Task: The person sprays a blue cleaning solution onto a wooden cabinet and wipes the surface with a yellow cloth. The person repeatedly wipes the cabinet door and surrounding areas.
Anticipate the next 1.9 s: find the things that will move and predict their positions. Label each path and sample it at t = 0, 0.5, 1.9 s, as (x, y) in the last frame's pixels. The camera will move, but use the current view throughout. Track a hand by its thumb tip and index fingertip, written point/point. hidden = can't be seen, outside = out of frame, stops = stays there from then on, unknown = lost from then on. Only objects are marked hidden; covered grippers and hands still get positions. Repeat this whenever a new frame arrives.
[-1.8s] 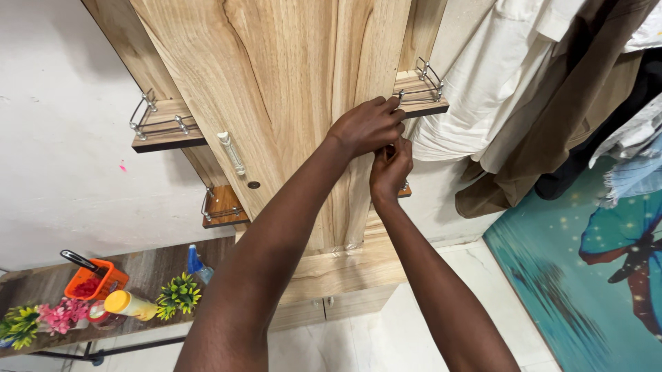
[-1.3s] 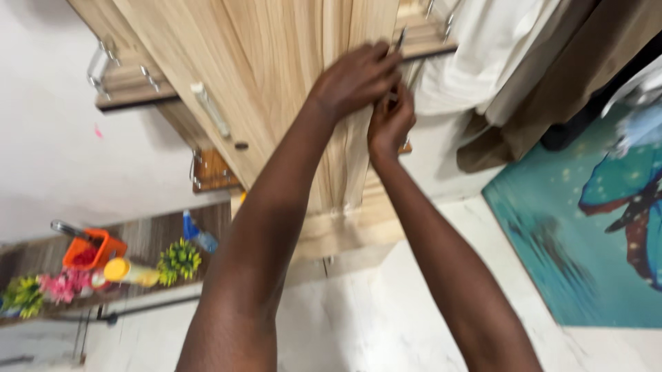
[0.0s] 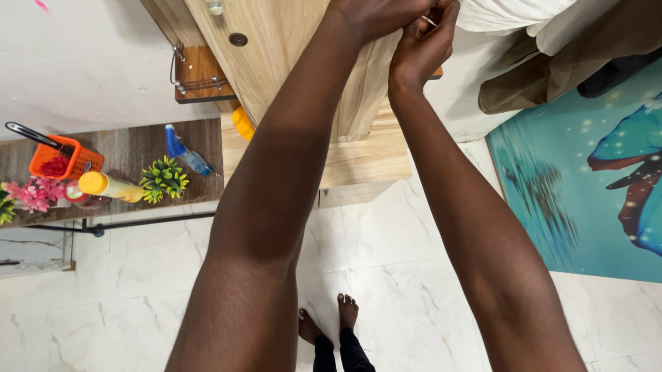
thin small stick: (428, 21) (382, 28) hidden
right hand: (437, 8)/(427, 6) (369, 19)/(373, 9) (237, 15)/outside

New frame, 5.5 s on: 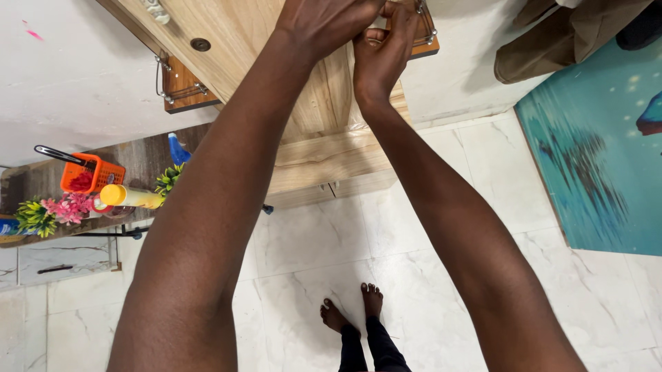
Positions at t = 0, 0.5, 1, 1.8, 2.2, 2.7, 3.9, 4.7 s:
small yellow cloth: hidden hidden hidden hidden hidden (340, 43) (203, 47) (158, 34)
thin small stick: (372, 40) hidden hidden hidden (389, 56) hidden hidden (186, 63)
right hand: (358, 28)/(378, 7) (376, 28)/(399, 10) (382, 28)/(398, 19) (384, 44)/(401, 25) (375, 61)/(380, 53) (333, 66)/(339, 66) (213, 73)/(215, 70) (173, 66)/(177, 58)

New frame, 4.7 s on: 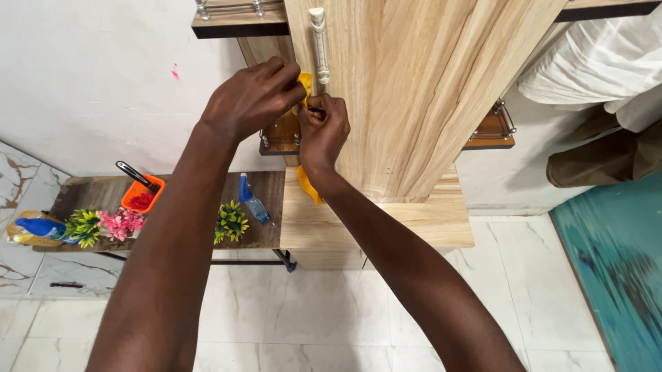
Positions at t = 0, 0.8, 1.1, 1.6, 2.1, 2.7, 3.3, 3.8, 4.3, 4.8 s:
small yellow cloth: (304, 83) (303, 55) (298, 23) outside (288, 35) (303, 86) (310, 93) (349, 88) (447, 85) (491, 86)
left hand: (279, 95)/(292, 90) (300, 69)/(304, 51) (299, 31)/(296, 14) (287, 10)/outside (289, 53)/(294, 27) (305, 98)/(297, 88) (317, 103)/(310, 93) (355, 106)/(350, 98) (446, 103)/(442, 96) (490, 105)/(495, 91)
right hand: (302, 111)/(310, 104) (302, 80)/(324, 83) (301, 62)/(327, 68) (309, 66)/(322, 60) (301, 33)/(314, 26) (308, 37)/(319, 33) (310, 47)/(319, 38) (371, 112)/(359, 84) (460, 109)/(453, 91) (506, 104)/(508, 86)

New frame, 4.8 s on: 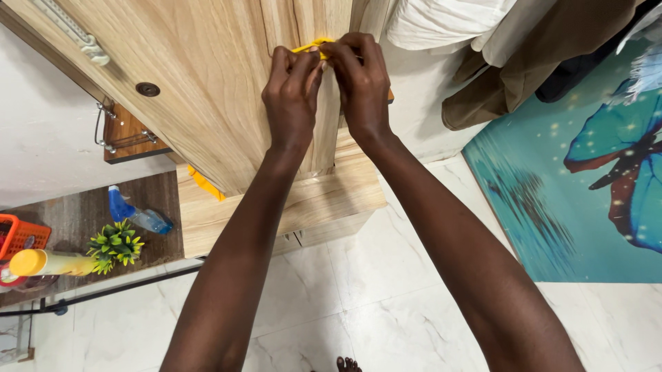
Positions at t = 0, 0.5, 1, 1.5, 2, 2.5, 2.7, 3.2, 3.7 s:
small yellow cloth: (313, 46) (338, 54) (338, 73) (335, 92) (276, 100) (203, 103) (183, 108) (135, 97) (104, 66)
thin small stick: hidden hidden hidden hidden (296, 127) (229, 131) (211, 134) (177, 123) hidden
left hand: (320, 68)/(316, 51) (328, 71)/(341, 53) (325, 92)/(337, 78) (319, 106)/(331, 98) (267, 121)/(278, 111) (196, 128)/(208, 115) (178, 129)/(189, 116) (134, 118)/(141, 106) (97, 84)/(95, 62)
right hand: (337, 64)/(327, 44) (356, 70)/(347, 53) (351, 89)/(344, 75) (342, 112)/(338, 102) (283, 121)/(283, 116) (214, 124)/(214, 117) (194, 126)/(194, 119) (159, 118)/(153, 108) (128, 80)/(120, 68)

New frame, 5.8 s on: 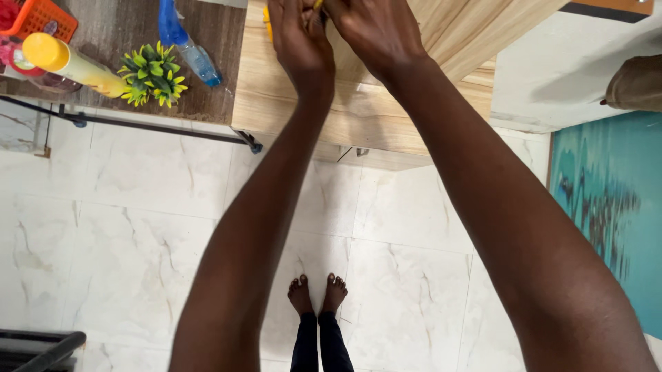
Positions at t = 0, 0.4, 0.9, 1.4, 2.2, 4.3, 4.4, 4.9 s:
small yellow cloth: (318, 4) (381, 5) (481, 14) (513, 28) outside hidden hidden (294, 38)
thin small stick: hidden hidden hidden hidden (547, 12) hidden hidden (311, 44)
left hand: (319, 6)/outside (377, 19)/(376, 11) (460, 28)/(465, 32) (511, 41)/(509, 32) outside (292, 28)/(283, 31) (290, 27)/(282, 31) (293, 40)/(286, 34)
right hand: (355, 9)/outside (407, 24)/(397, 12) (501, 38)/(496, 32) (534, 46)/(534, 35) outside (316, 28)/(316, 39) (318, 35)/(312, 34) (300, 48)/(307, 31)

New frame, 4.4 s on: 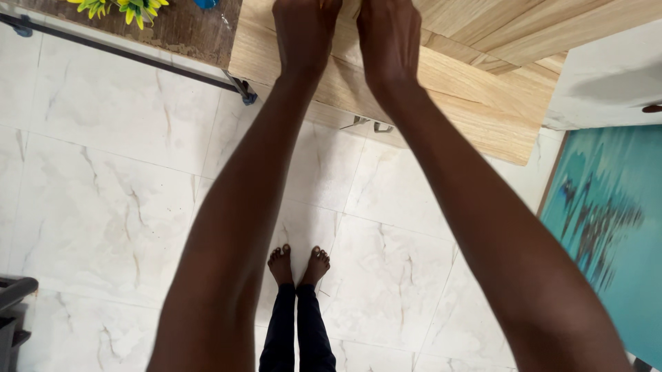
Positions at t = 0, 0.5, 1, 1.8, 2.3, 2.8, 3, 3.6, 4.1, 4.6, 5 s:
small yellow cloth: hidden (338, 1) (355, 6) hidden hidden hidden hidden (422, 42) (458, 67) (514, 57) (540, 62)
thin small stick: hidden (359, 15) (376, 30) hidden hidden hidden hidden hidden hidden hidden hidden
left hand: outside (336, 3)/outside (356, 18)/(351, 4) outside outside unknown
right hand: (376, 7)/(369, 3) (344, 17)/outside (358, 26)/(372, 10) outside (434, 15)/outside (434, 31)/(437, 51) (429, 34)/(428, 38) (448, 50)/(439, 55) (490, 70)/(479, 74) (561, 75)/(541, 63) (588, 67)/(560, 61)

